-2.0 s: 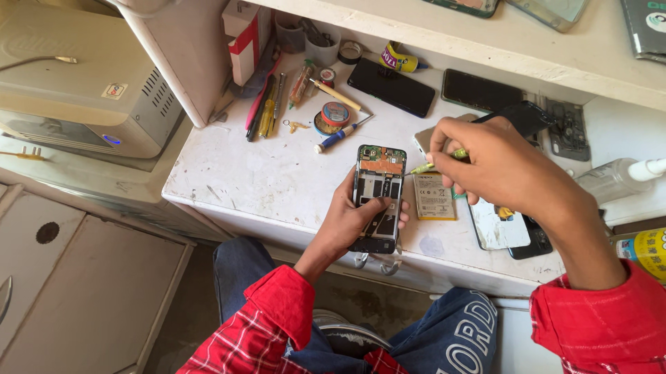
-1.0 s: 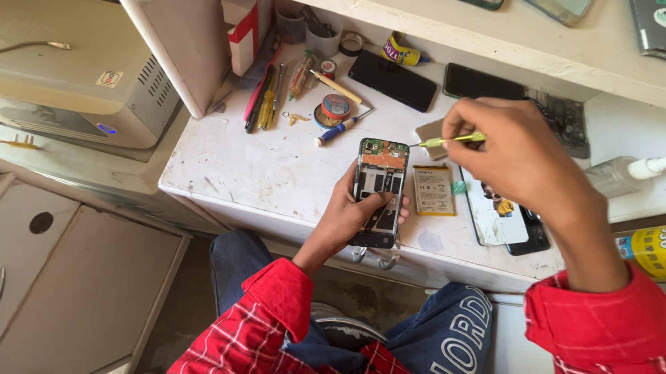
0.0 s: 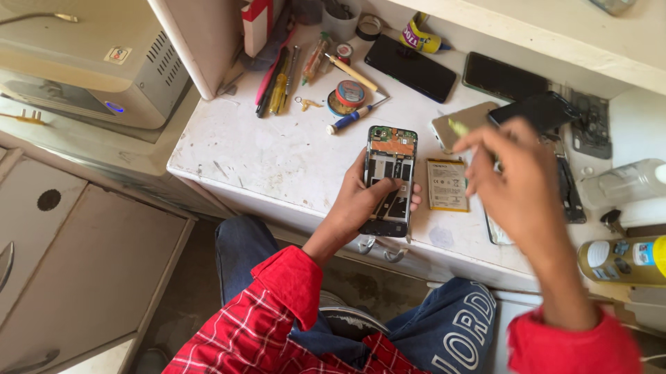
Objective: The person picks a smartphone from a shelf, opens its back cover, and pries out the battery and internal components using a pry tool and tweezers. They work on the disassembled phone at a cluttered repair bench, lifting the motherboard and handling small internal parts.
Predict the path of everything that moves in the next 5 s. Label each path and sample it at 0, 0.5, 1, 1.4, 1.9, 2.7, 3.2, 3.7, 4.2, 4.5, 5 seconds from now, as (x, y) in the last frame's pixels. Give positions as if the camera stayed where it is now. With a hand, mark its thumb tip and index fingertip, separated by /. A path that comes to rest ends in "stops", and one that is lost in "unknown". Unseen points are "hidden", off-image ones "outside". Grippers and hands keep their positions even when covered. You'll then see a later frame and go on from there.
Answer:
opened smartphone chassis: (388, 181) (387, 180) (387, 178) (397, 199) (399, 191) (392, 185) stops
yellow-green precision screwdriver: (461, 131) (417, 198) (417, 209) (331, 139) (325, 130) (479, 146) (428, 127) (422, 129) (406, 126) (412, 122) (412, 123)
left hand: (395, 183)/(399, 152) (394, 181)/(393, 152) (395, 179)/(394, 150) (403, 180)/(407, 168) (406, 182)/(403, 162) (399, 189)/(408, 164) (403, 189)/(412, 164) (405, 189)/(412, 163) (403, 188)/(409, 160) stops
right hand: (467, 151)/(456, 149) (403, 215)/(407, 205) (404, 214)/(416, 203) (326, 138)/(334, 126) (326, 131)/(321, 126) (487, 152)/(490, 140) (431, 132)/(431, 119) (428, 134)/(428, 121) (415, 128)/(417, 120) (417, 118)/(424, 111) (399, 120)/(417, 110)

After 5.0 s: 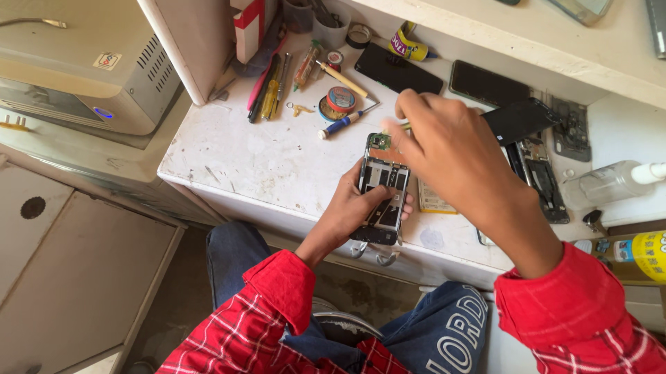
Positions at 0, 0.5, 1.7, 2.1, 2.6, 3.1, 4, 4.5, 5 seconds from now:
yellow-green precision screwdriver: (402, 127) (394, 127) (398, 122) (401, 120) (407, 118) (445, 129) (442, 135) stops
right hand: (389, 125)/(406, 115) (394, 116)/(396, 104) (402, 114)/(406, 107) (407, 131)/(405, 109) (410, 124)/(411, 112) (451, 135)/(452, 121) (440, 138)/(445, 127) (433, 127)/(447, 125) (441, 129)/(444, 122)

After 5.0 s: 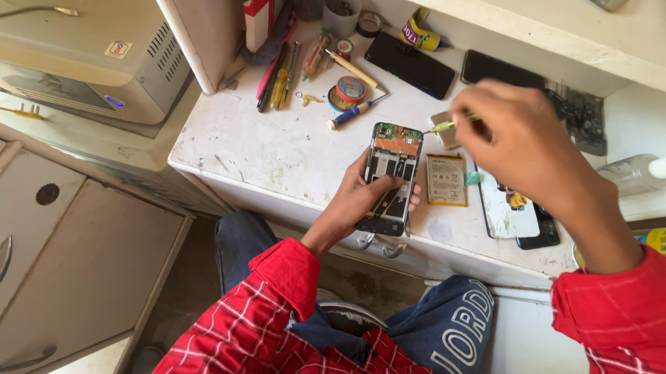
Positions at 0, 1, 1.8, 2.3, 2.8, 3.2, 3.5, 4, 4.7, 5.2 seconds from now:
yellow-green precision screwdriver: (453, 124) (447, 121) (453, 119) (452, 119) (453, 116) (460, 120) (475, 126) (449, 186) (445, 183) (444, 180)
right hand: (453, 119)/(456, 112) (442, 127)/(436, 116) (440, 119)/(444, 106) (451, 123)/(453, 109) (444, 120)/(448, 110) (470, 127)/(464, 114) (481, 117)/(482, 110) (424, 138)/(426, 126) (423, 145)/(431, 139) (418, 150)/(432, 135)

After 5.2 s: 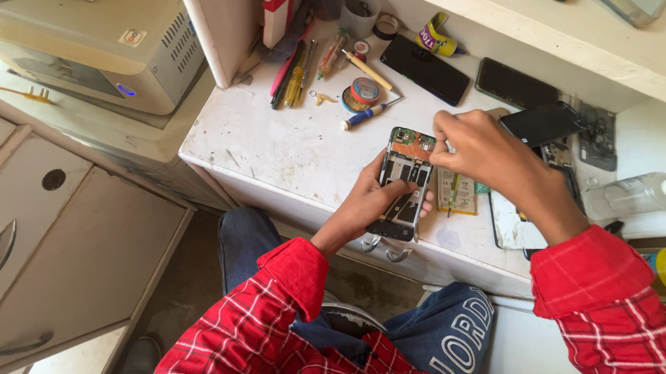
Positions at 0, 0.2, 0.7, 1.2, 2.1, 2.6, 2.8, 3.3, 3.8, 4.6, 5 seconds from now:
opened smartphone chassis: (403, 184) (403, 183) (400, 194) (402, 195) (406, 185) (407, 186) (407, 187) (407, 191) (409, 191) (401, 200) (397, 190)
yellow-green precision screwdriver: (454, 187) (444, 184) (349, 173) (351, 165) (451, 178) (427, 181) (425, 184) (420, 188) (348, 165) (358, 165) (425, 329)
left hand: (411, 188)/(419, 156) (412, 186)/(420, 156) (413, 183)/(416, 156) (414, 186)/(418, 163) (414, 189)/(423, 160) (413, 188)/(423, 162) (414, 189)/(425, 161) (410, 190)/(424, 162) (416, 190)/(418, 162) (414, 192)/(421, 169) (406, 193)/(416, 174)
right hand: (430, 155)/(445, 141) (425, 150)/(437, 134) (319, 139)/(325, 127) (333, 128)/(337, 128) (431, 135)/(430, 127) (411, 132)/(418, 131) (410, 137)/(417, 132) (399, 142)/(408, 132) (326, 129)/(331, 126) (349, 113)/(355, 109) (428, 277)/(413, 293)

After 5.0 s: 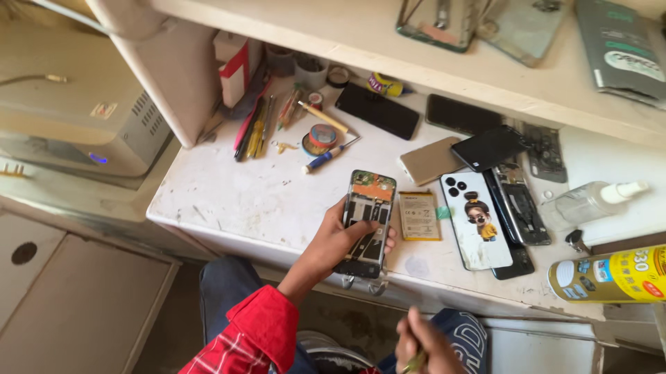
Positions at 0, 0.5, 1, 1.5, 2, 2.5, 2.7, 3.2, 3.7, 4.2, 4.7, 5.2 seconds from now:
yellow-green precision screwdriver: (414, 364) (431, 365) (412, 235) (416, 194) (419, 192) (430, 202) (429, 237) (433, 244) (434, 259) (436, 266) (408, 243) (413, 256)
green and copper motherboard: (373, 187) (368, 186) (378, 189) (374, 187) (375, 185) (400, 169) (410, 171) (424, 170) (432, 190) (432, 197) (389, 216) (361, 211)
left hand: (374, 226)/(381, 206) (365, 217)/(376, 209) (347, 188)/(387, 212) (344, 188)/(380, 206) (345, 187)/(383, 204) (345, 186)/(387, 208) (346, 186)/(387, 207) (350, 189)/(380, 201) (365, 197)/(362, 193) (363, 206)/(351, 165) (370, 204)/(378, 196) (354, 211)/(368, 206)
right hand: (411, 307)/(399, 326) (433, 308)/(418, 318) (385, 218)/(391, 189) (377, 210)/(388, 184) (384, 204)/(391, 186) (412, 178)/(416, 177) (424, 176)/(424, 180) (439, 173)/(432, 186) (445, 200)/(442, 203) (442, 207)/(447, 216) (395, 223)/(401, 223) (391, 234)/(398, 228)

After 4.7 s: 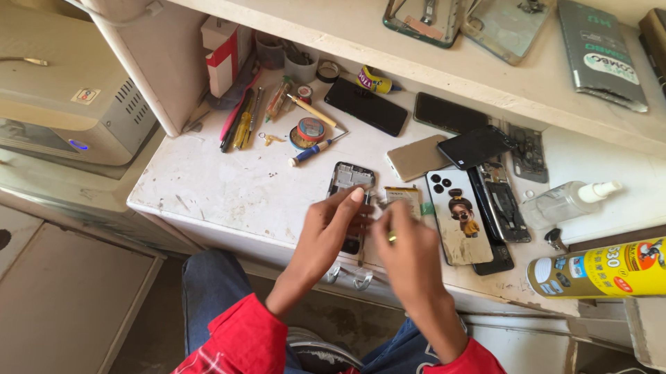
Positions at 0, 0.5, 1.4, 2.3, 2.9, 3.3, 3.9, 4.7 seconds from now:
yellow-green precision screwdriver: (392, 238) (397, 251) (387, 268) (386, 271) (426, 288) stops
green and copper motherboard: (375, 211) (347, 206) (351, 212) (353, 218) (403, 233) stops
left hand: (356, 198)/(364, 191) (340, 206)/(355, 201) (349, 213)/(359, 209) (352, 220)/(362, 218) (355, 201)/(342, 185) (357, 207)/(350, 195) (352, 204)/(345, 201) (321, 249)/(325, 228)
right hand: (380, 218)/(386, 218) (376, 229)/(383, 223) (375, 214)/(373, 216) (377, 220)/(376, 221) (426, 237)/(426, 239) stops

